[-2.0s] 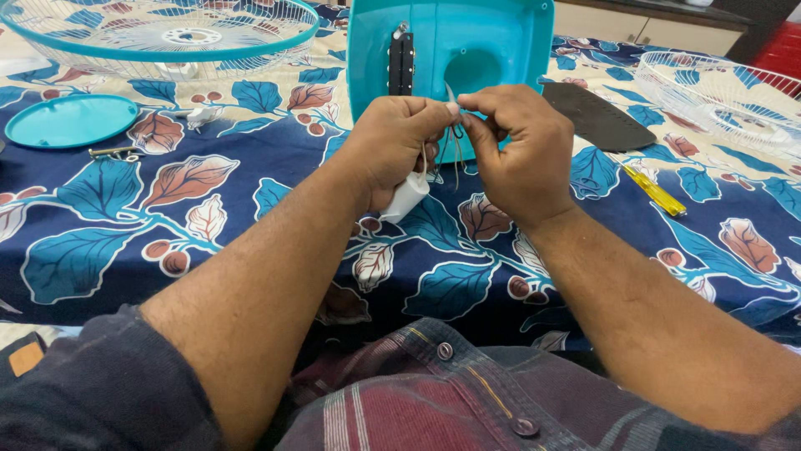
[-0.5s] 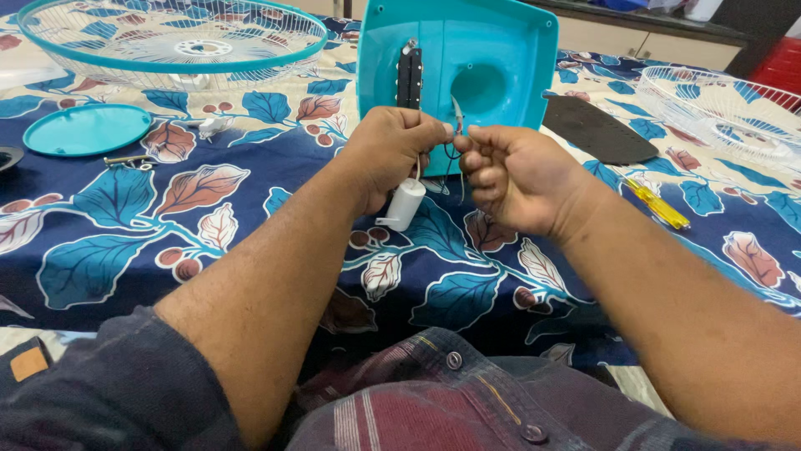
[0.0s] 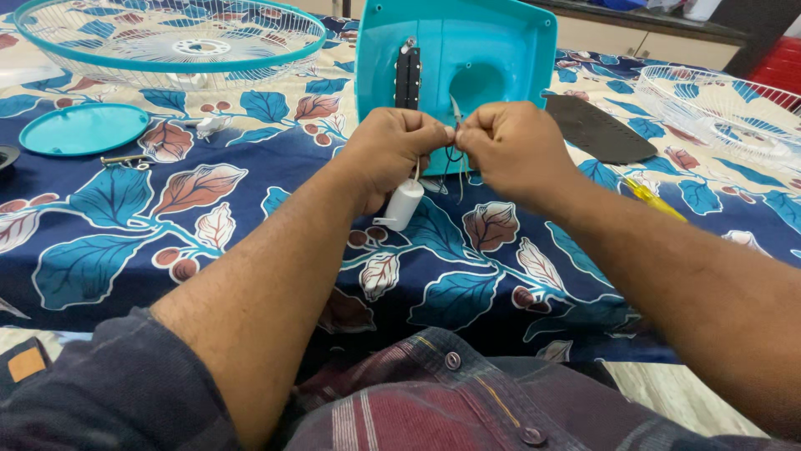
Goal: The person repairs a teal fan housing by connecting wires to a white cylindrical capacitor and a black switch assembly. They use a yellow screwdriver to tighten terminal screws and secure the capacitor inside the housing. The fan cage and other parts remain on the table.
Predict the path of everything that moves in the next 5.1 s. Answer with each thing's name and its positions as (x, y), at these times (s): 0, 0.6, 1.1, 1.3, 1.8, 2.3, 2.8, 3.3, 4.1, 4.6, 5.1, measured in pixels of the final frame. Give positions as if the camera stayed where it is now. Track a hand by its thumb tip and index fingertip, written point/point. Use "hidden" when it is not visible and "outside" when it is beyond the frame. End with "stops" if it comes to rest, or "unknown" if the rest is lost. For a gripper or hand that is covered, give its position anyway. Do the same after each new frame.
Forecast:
left hand: (451, 132)/(446, 149) (450, 144)/(437, 153) (449, 145)/(435, 156) (447, 143)/(438, 151) (448, 143)/(434, 153) (444, 153)/(432, 166) (444, 155)/(439, 164) (435, 141)/(430, 152) stops
right hand: (469, 138)/(469, 148) (462, 159)/(458, 146) (462, 140)/(462, 154) (465, 145)/(460, 143) (466, 156)/(465, 156) (457, 163)/(462, 154) (458, 152)/(454, 170) (455, 149)/(449, 142) (465, 144)/(459, 128) (450, 142)/(445, 154) (455, 151)/(447, 141)

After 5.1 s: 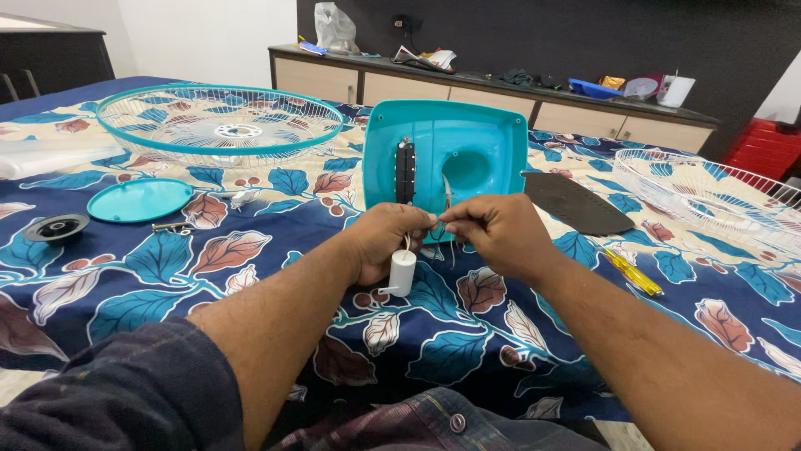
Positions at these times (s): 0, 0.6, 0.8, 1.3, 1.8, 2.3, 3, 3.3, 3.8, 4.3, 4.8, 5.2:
left hand: (433, 220)/(431, 228) (434, 219)/(426, 227) (434, 220)/(430, 227) (435, 219)/(427, 227) (434, 221)/(430, 230) (442, 228)/(439, 236) (438, 225)/(436, 234) (442, 225)/(440, 237) (438, 225)/(435, 234) (441, 224)/(437, 235) (443, 226)/(438, 236) (421, 185)/(429, 226)
right hand: (449, 226)/(442, 218) (445, 215)/(441, 226) (454, 229)/(451, 209) (447, 222)/(451, 228) (450, 235)/(450, 225) (451, 224)/(450, 237) (447, 230)/(451, 233) (446, 221)/(454, 232) (449, 231)/(452, 227) (463, 228)/(456, 230) (447, 224)/(451, 241) (504, 221)/(501, 236)

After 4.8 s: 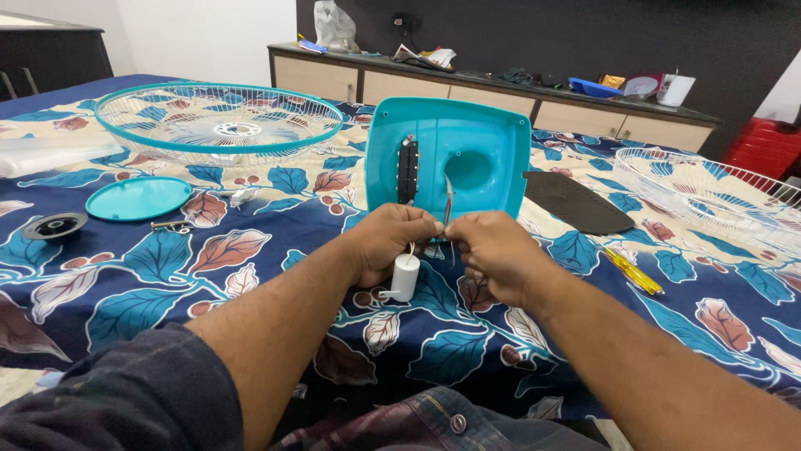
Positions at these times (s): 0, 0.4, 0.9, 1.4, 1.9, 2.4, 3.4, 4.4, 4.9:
white cylindrical capacitor: (404, 278) (397, 277) (399, 276) (421, 227) (412, 267) (405, 274) (453, 177) (460, 179) (447, 179)
left hand: (442, 226)/(437, 236) (420, 185)/(428, 226) (393, 304)/(399, 276) (429, 252)/(412, 227) (410, 296)/(412, 259) (390, 297)/(403, 263) (470, 205)/(449, 163) (472, 194)/(460, 172) (446, 195)/(443, 178)
right hand: (446, 224)/(450, 241) (504, 221)/(500, 236) (521, 258)/(533, 258) (515, 267)/(530, 268) (537, 254)/(546, 246) (507, 267)/(495, 254) (515, 224)/(509, 222) (492, 188)/(495, 186) (462, 212)/(477, 190)

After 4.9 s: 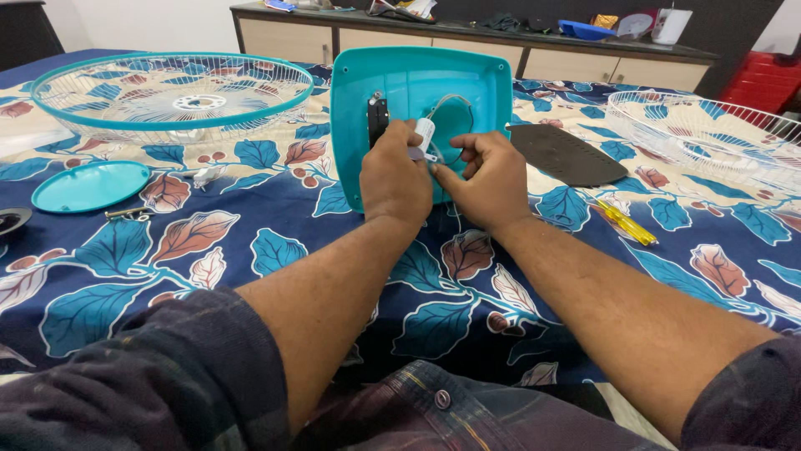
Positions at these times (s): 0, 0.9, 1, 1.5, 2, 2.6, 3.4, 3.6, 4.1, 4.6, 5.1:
white cylindrical capacitor: (421, 138) (430, 155) (432, 153) (424, 147) stops
left hand: (420, 156)/(415, 137) (439, 177)/(419, 130) (437, 179)/(422, 133) (435, 168)/(416, 123) (431, 163)/(411, 120) (435, 170)/(416, 123) (439, 174)/(420, 127) (440, 176)/(421, 129) (430, 166)/(421, 132) (428, 163)/(422, 136) (433, 168)/(416, 128)
right hand: (438, 173)/(453, 148) (470, 162)/(475, 145) (471, 161)/(475, 144) (484, 134)/(478, 125) (437, 162)/(440, 155) (444, 162)/(442, 156) (444, 163)/(445, 162) (444, 161)/(447, 159) (437, 161)/(438, 156) stops

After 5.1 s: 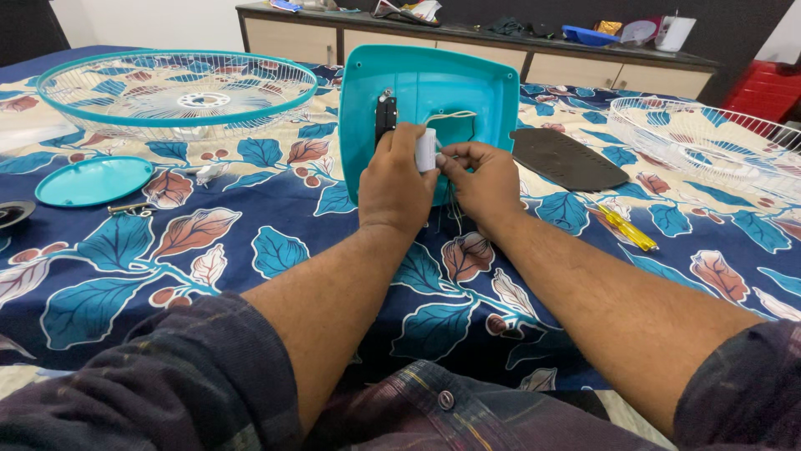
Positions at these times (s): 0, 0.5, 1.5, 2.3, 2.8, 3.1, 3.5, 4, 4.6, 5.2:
yellow screwdriver: (626, 228) (626, 228) (626, 195) (469, 181) (466, 175) (465, 173) (461, 173) (457, 176) (461, 181) (466, 185)
right hand: (438, 160)/(442, 157) (440, 163)/(444, 151) (612, 211)/(623, 199) (469, 190)/(468, 172) (472, 187)/(468, 171) (470, 186)/(469, 172) (468, 185)/(464, 177) (468, 180)/(455, 189) (464, 181)/(461, 199) (462, 171)/(459, 186)

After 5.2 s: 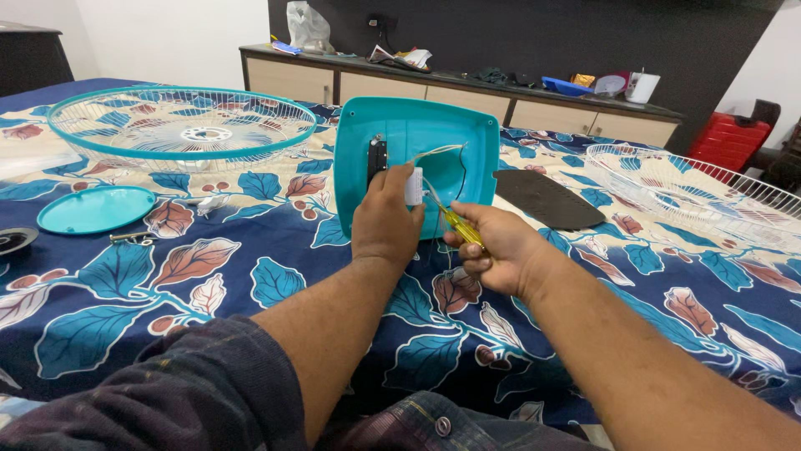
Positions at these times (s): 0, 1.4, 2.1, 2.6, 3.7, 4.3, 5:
yellow screwdriver: (459, 224) (455, 230) (442, 211) (447, 209) (448, 208) (464, 218) (458, 216)
left hand: (423, 209)/(411, 165) (420, 208)/(409, 161) (411, 220)/(395, 171) (350, 170)/(336, 159) (356, 172)/(348, 166) stops
right hand: (455, 209)/(452, 222) (442, 218)/(449, 221) (440, 220)/(451, 222) (448, 212)/(451, 223) (442, 213)/(453, 224) (451, 197)/(452, 214) (452, 208)/(450, 215)

